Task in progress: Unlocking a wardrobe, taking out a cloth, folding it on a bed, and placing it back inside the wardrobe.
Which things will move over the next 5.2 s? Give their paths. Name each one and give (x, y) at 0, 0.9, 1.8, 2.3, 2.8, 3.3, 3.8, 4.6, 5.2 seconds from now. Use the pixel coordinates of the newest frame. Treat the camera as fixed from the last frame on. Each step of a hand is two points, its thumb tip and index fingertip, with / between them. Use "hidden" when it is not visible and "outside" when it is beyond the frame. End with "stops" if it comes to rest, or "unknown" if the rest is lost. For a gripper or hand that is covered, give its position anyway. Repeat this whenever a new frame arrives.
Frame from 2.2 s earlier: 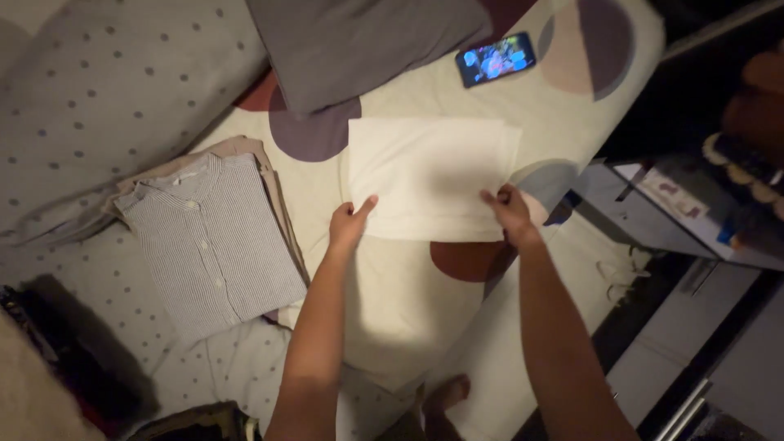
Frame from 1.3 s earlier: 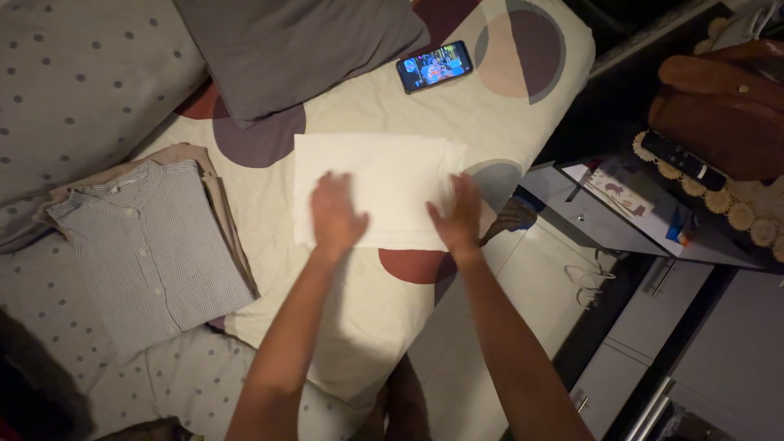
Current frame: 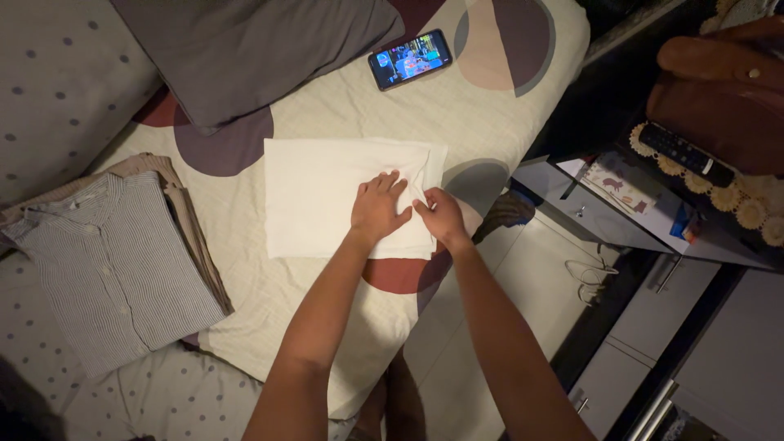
white cloth: (353, 198) (356, 195) (360, 190) (360, 192) (361, 190) (361, 191) (363, 195) (365, 196) (310, 190)
left hand: (412, 210)/(406, 182) (295, 207)/(282, 180) (417, 205)/(422, 165) (346, 201)/(320, 165) (341, 198)/(318, 163) (353, 203)/(338, 165) (430, 233)/(432, 186) (401, 206)/(403, 172) (313, 170)/(295, 163)
right hand: (414, 200)/(423, 200) (288, 213)/(289, 182) (420, 209)/(437, 181) (341, 219)/(341, 185) (338, 191)/(341, 160) (396, 199)/(436, 172) (410, 214)/(423, 193) (394, 211)/(436, 184) (289, 224)/(303, 188)

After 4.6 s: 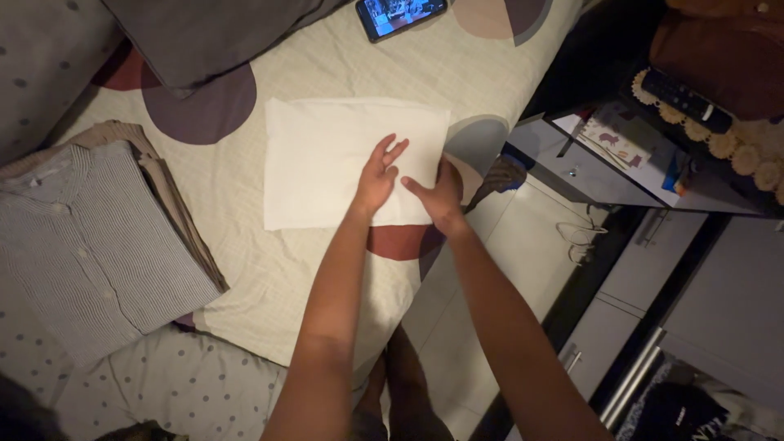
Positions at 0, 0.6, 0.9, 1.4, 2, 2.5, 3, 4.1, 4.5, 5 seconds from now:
white cloth: (355, 163) (297, 156) (301, 153) (300, 154) (288, 146) (294, 161) (294, 158) (299, 160) (299, 156) (238, 219)
left hand: (394, 171)/(395, 136) (300, 131)/(278, 128) (287, 168)/(269, 154) (288, 188)/(276, 184) (252, 187)/(237, 167) (265, 212)/(253, 175) (318, 178)/(311, 144) (312, 144)/(306, 94) (291, 157)/(239, 140) (227, 217)/(202, 179)
right hand: (388, 177)/(429, 146) (276, 194)/(289, 154) (298, 185)/(300, 167) (297, 225)/(305, 198) (284, 219)/(281, 210) (286, 183)/(311, 165) (315, 188)/(339, 182) (324, 186)/(334, 157) (289, 178)/(317, 156) (248, 261)/(267, 160)

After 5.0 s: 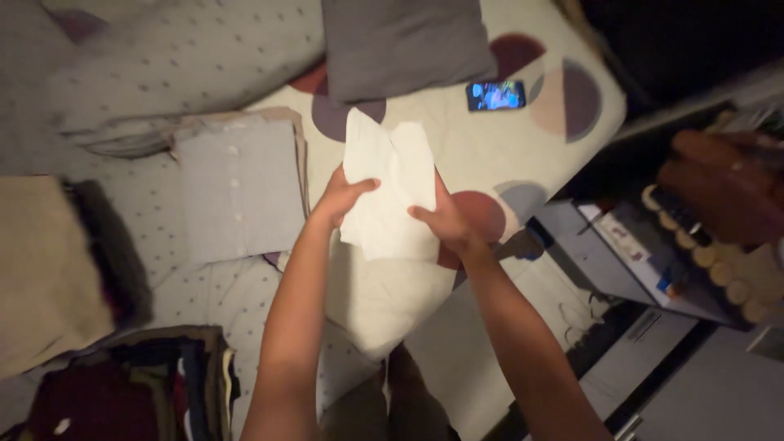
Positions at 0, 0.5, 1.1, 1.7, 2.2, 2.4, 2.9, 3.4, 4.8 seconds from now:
white cloth: (390, 187) (430, 238) (461, 295) outside outside outside outside outside outside
left hand: (385, 184)/(365, 160) (410, 263)/(381, 184) (463, 332)/(404, 279) outside outside outside outside outside outside
right hand: (398, 210)/(425, 158) (460, 259)/(464, 202) (527, 344)/(513, 262) outside outside outside outside outside outside

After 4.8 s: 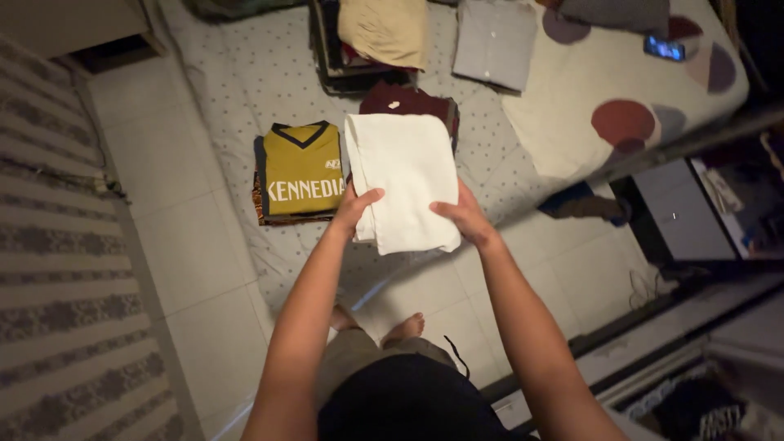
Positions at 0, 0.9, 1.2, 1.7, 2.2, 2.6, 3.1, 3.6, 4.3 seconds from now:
white cloth: (404, 183) (419, 114) (415, 133) (406, 150) (400, 149) (395, 139) stops
left hand: (389, 193)/(376, 169) (407, 117)/(393, 97) (398, 146)/(383, 132) (380, 139)/(367, 113) (397, 143)/(394, 120) (435, 181)/(449, 160) (535, 349)/(550, 341) outside outside
right hand: (422, 208)/(429, 169) (421, 121)/(466, 100) (412, 149)/(440, 144) (434, 166)/(453, 156) (419, 186)/(428, 171) (492, 233)/(506, 222) outside outside outside

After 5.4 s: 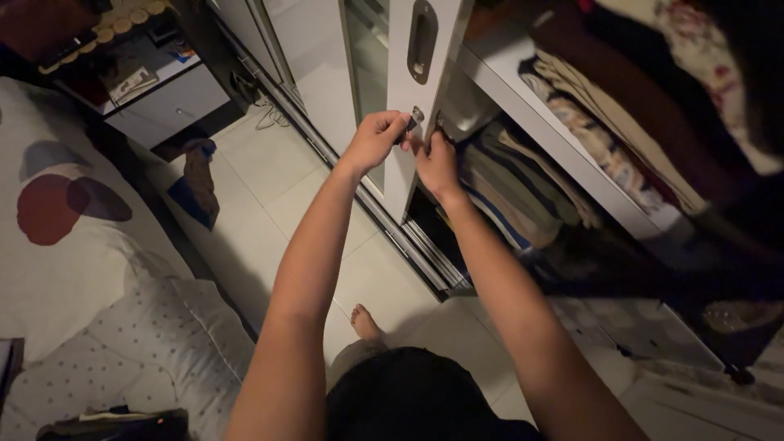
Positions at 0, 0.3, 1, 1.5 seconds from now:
white sliding wardrobe door with glass strip: (374, 80) (341, 50) (296, 3) (292, 11)
small wardrobe key: (412, 121) (378, 88) (331, 34) (321, 26)
left hand: (409, 114)/(410, 138) (374, 81)/(377, 102) (327, 31)/(334, 50) (317, 19)/(319, 45)
right hand: (417, 141)/(420, 145) (382, 108)/(398, 117) (349, 69)/(356, 73) (341, 62)/(350, 64)

